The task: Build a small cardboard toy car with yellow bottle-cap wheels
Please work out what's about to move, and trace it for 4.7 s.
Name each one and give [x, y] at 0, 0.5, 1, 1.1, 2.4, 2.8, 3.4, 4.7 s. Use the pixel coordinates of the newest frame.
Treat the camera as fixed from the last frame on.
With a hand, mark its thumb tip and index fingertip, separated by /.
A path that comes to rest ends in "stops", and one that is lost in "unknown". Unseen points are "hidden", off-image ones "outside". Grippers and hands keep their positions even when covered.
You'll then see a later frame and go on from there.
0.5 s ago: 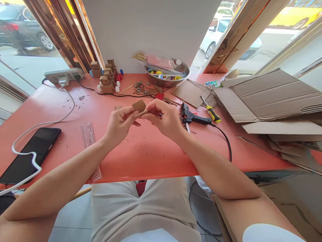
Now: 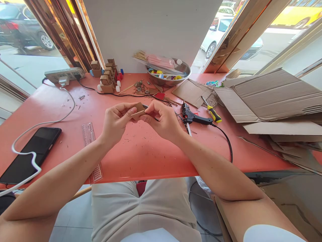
narrow cardboard strip: [138, 111] [139, 112] [139, 111] [140, 109] [140, 112] [141, 114] [143, 115] [147, 119]
left hand: [143, 108]/[139, 109] [143, 109]/[140, 108] [148, 113]/[141, 109] [146, 112]/[140, 108] [141, 114]/[144, 115] [141, 117]/[146, 115] [144, 115]/[142, 116] [149, 119]/[145, 126]
right hand: [132, 114]/[147, 118] [133, 114]/[149, 115] [132, 114]/[150, 116] [131, 115]/[149, 115] [139, 115]/[147, 118] [142, 116]/[146, 121] [137, 122]/[144, 119] [141, 127]/[147, 129]

